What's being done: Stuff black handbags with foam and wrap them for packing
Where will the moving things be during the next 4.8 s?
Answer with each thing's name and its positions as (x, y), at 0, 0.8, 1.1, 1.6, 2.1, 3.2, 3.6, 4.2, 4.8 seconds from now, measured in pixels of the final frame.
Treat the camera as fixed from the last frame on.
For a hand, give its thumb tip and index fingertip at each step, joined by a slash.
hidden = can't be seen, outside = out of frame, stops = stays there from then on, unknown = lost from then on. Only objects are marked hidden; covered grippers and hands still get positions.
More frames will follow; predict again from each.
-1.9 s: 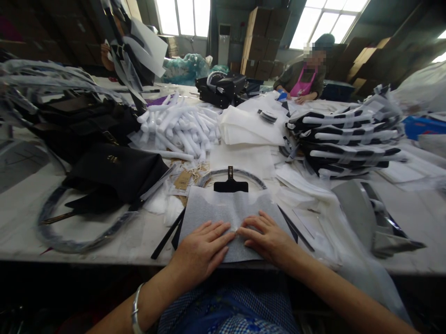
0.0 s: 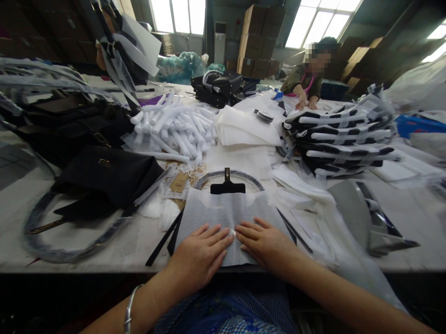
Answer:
black handbag with gold clasp: (229, 220) (229, 220) (229, 221) (230, 220) (230, 210) (229, 210) (231, 218) (230, 222) (229, 222)
thin translucent foam sheet: (231, 225) (231, 225) (230, 225) (231, 228) (230, 213) (229, 217) (232, 225) (233, 234) (231, 234)
left hand: (224, 252)/(236, 238) (223, 252)/(235, 239) (223, 253)/(235, 238) (218, 253)/(227, 235) (216, 208)/(218, 204) (219, 205)/(224, 198) (234, 238)/(233, 214) (235, 251)/(237, 223) (235, 254)/(237, 224)
right hand: (242, 245)/(233, 236) (243, 246)/(231, 233) (245, 250)/(233, 230) (247, 253)/(239, 223) (249, 211)/(243, 204) (244, 202)/(234, 198) (243, 240)/(237, 212) (241, 216)/(236, 202) (242, 217)/(234, 205)

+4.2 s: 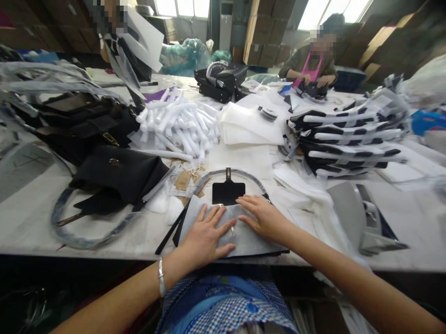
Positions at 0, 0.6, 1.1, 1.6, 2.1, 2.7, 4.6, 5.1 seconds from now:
black handbag with gold clasp: (229, 219) (228, 219) (228, 220) (231, 227) (231, 228) (230, 229) hidden hidden
thin translucent foam sheet: (231, 230) (230, 230) (232, 229) (234, 239) (236, 243) (236, 245) hidden hidden
left hand: (233, 246)/(236, 220) (233, 248)/(236, 221) (234, 248)/(236, 221) (232, 249)/(229, 224) (230, 252)/(236, 238) (231, 255)/(236, 244) unknown
right hand: (240, 215)/(235, 201) (240, 216)/(234, 204) (231, 193)/(228, 190) (244, 227)/(231, 226) (239, 232)/(229, 227) (236, 233)/(228, 233) (265, 147)/(261, 141) (264, 116)/(268, 111)

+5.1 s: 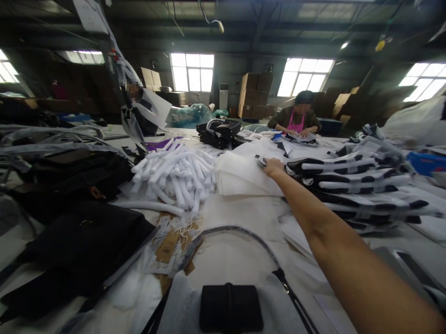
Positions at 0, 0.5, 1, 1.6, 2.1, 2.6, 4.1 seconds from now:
thin translucent foam sheet: hidden outside outside outside outside outside (174, 329)
coiled wrapped shoulder strap: (263, 162) (186, 214) (206, 222) stops
right hand: (261, 164)/(264, 159) (212, 217)/(202, 202) outside unknown

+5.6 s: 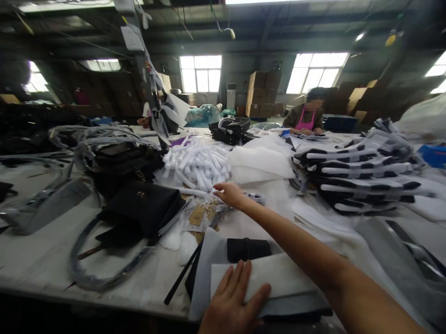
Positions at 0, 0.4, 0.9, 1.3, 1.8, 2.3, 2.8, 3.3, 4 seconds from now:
black handbag with gold clasp: (249, 266) (249, 261) (249, 266) (258, 279) (252, 273) (253, 274) (256, 280) (252, 276) (251, 271)
rectangular white foam pad: (261, 278) (256, 278) (259, 272) (262, 270) (255, 271) (255, 273) (256, 280) (254, 276) (257, 272)
long white foam tube: (192, 192) (182, 185) (244, 214) outside (273, 318) (269, 314) (265, 310) (263, 308) (263, 308)
left hand: (266, 325)/(270, 287) (260, 297)/(268, 284) (245, 294)/(267, 278) (250, 299)/(268, 272) (244, 294)/(266, 278) (242, 291)/(266, 283) (249, 302)/(272, 284) (252, 301)/(275, 285) (253, 304)/(276, 284)
right hand: (214, 192)/(213, 188) (201, 189)/(204, 186) (322, 242)/(307, 231) outside/(353, 333) outside/(319, 320) (285, 308)/(277, 285) (300, 318)/(284, 295) outside/(304, 323) outside

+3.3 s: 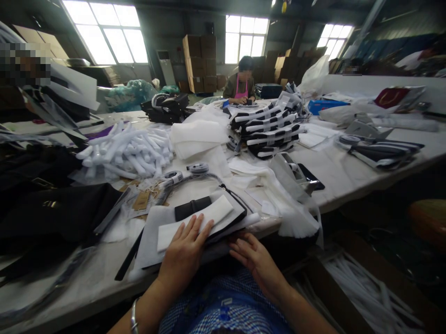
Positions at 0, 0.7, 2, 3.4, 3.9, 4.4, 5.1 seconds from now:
black handbag with gold clasp: (194, 225) (193, 221) (188, 224) (181, 219) (189, 220) stops
thin translucent foam sheet: (153, 227) (153, 227) (148, 223) (140, 225) (149, 229) stops
rectangular white foam pad: (196, 224) (198, 220) (183, 220) (179, 212) (190, 224) stops
long white foam tube: (213, 243) (213, 243) (212, 224) (206, 216) (209, 247) stops
translucent wrapping strip: hidden hidden (286, 201) hidden (232, 247) (203, 189) (198, 198)
left hand: (197, 240)/(212, 222) (198, 242)/(212, 220) (190, 237)/(194, 214) (178, 232)/(186, 206) (192, 240)/(209, 223) stops
right hand: (237, 239)/(232, 234) (233, 241)/(229, 242) (286, 196)/(284, 196) unknown

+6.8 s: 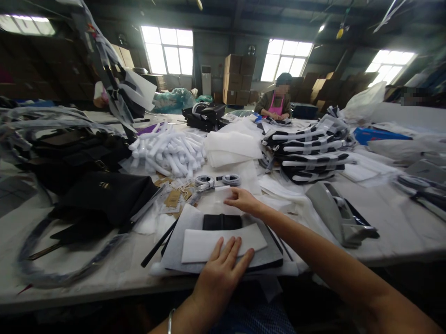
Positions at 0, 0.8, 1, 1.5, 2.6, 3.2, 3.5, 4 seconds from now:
translucent wrapping strip: (226, 198) (254, 248) (256, 260) (255, 263) (259, 280) (253, 286) (257, 287) (262, 269)
left hand: (243, 266)/(253, 250) (241, 266)/(246, 247) (241, 267)/(247, 247) (240, 268)/(255, 249) (240, 269)/(254, 250) (241, 269)/(256, 253) (241, 269)/(256, 254) (242, 272)/(257, 259)
right hand: (225, 202)/(222, 194) (273, 266)/(263, 252) (278, 279)/(264, 278) (288, 297)/(275, 286) (282, 306)/(267, 297) (283, 333)/(264, 321) (283, 316)/(265, 306) (280, 276)/(263, 273)

